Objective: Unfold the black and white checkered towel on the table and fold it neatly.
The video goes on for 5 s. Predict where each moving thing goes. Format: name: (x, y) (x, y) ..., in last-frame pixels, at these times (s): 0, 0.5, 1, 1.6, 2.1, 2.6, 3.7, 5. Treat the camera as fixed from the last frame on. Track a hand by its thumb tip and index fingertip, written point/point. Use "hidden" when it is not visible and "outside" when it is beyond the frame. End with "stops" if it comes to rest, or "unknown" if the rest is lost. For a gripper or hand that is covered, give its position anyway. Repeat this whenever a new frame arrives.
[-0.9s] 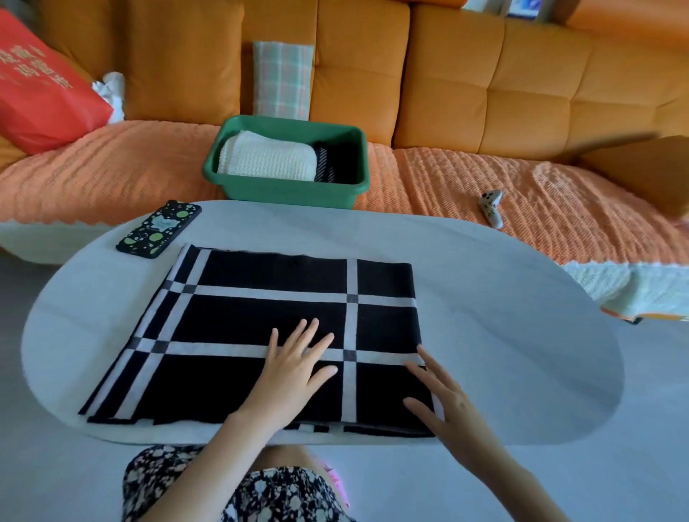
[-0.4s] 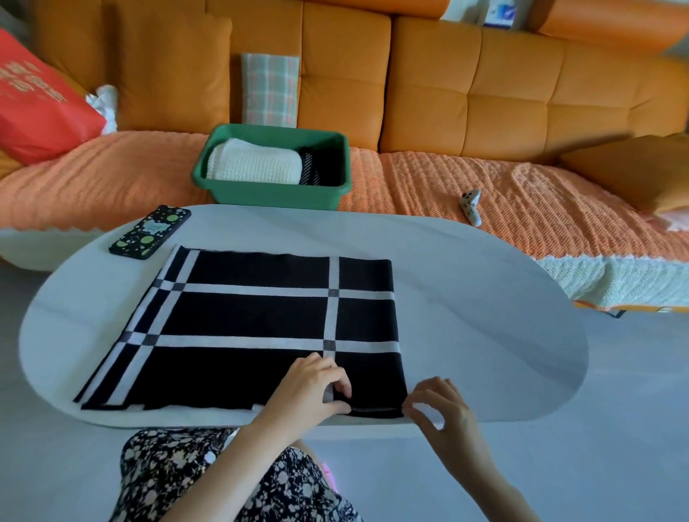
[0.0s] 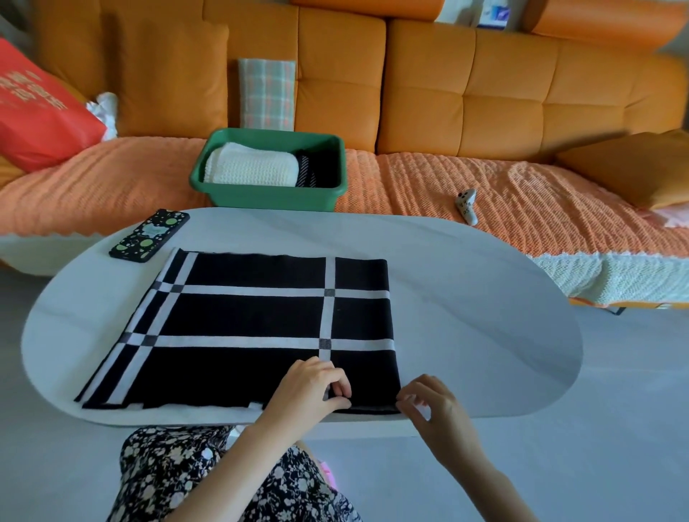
black and white checkered towel: (254, 328) (256, 331) (254, 331) (220, 326) (215, 331) (212, 326) (280, 310) (273, 308)
left hand: (356, 401)/(350, 394) (367, 387)/(359, 384) (397, 370)/(374, 349) (226, 324)/(235, 316) (116, 351)/(105, 344) (172, 352)/(172, 337) (207, 330)/(203, 334) (220, 389)/(233, 356)
right hand: (398, 405)/(397, 405) (405, 391)/(402, 397) (382, 289)/(397, 306) (268, 245)/(271, 243) (153, 270)/(163, 269) (192, 309)/(203, 277) (328, 323)/(336, 296) (328, 386)/(314, 358)

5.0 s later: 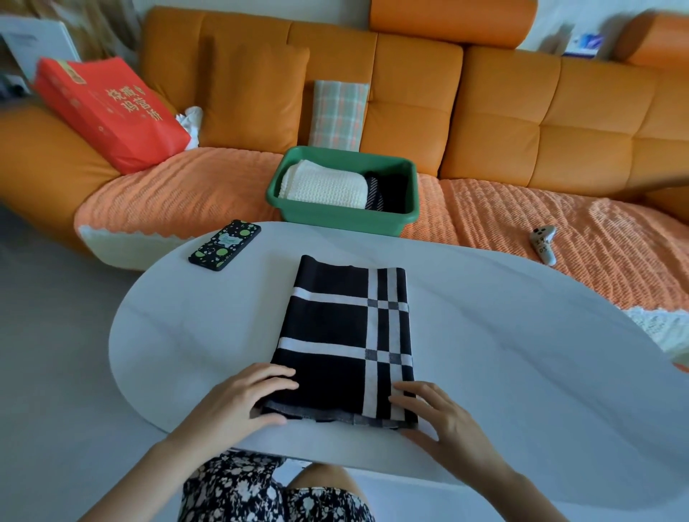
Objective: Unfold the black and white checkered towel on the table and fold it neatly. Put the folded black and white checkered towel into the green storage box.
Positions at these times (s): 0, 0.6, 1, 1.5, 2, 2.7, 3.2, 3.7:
black and white checkered towel: (344, 337) (349, 339) (358, 291) (360, 306) (348, 330) (354, 334) (358, 345) (392, 226)
left hand: (289, 419)/(304, 384) (291, 387)/(299, 375) (316, 252)/(312, 239) (331, 295)/(320, 277) (333, 321)/(301, 298) (339, 345)/(311, 304) (350, 348)/(323, 313) (379, 221)/(360, 194)
right hand: (398, 433)/(386, 399) (418, 406)/(406, 391) (417, 258)/(413, 249) (390, 290)/(396, 277) (383, 314)/(391, 305) (380, 332)/(385, 330) (384, 342)/(387, 321) (416, 227)/(422, 207)

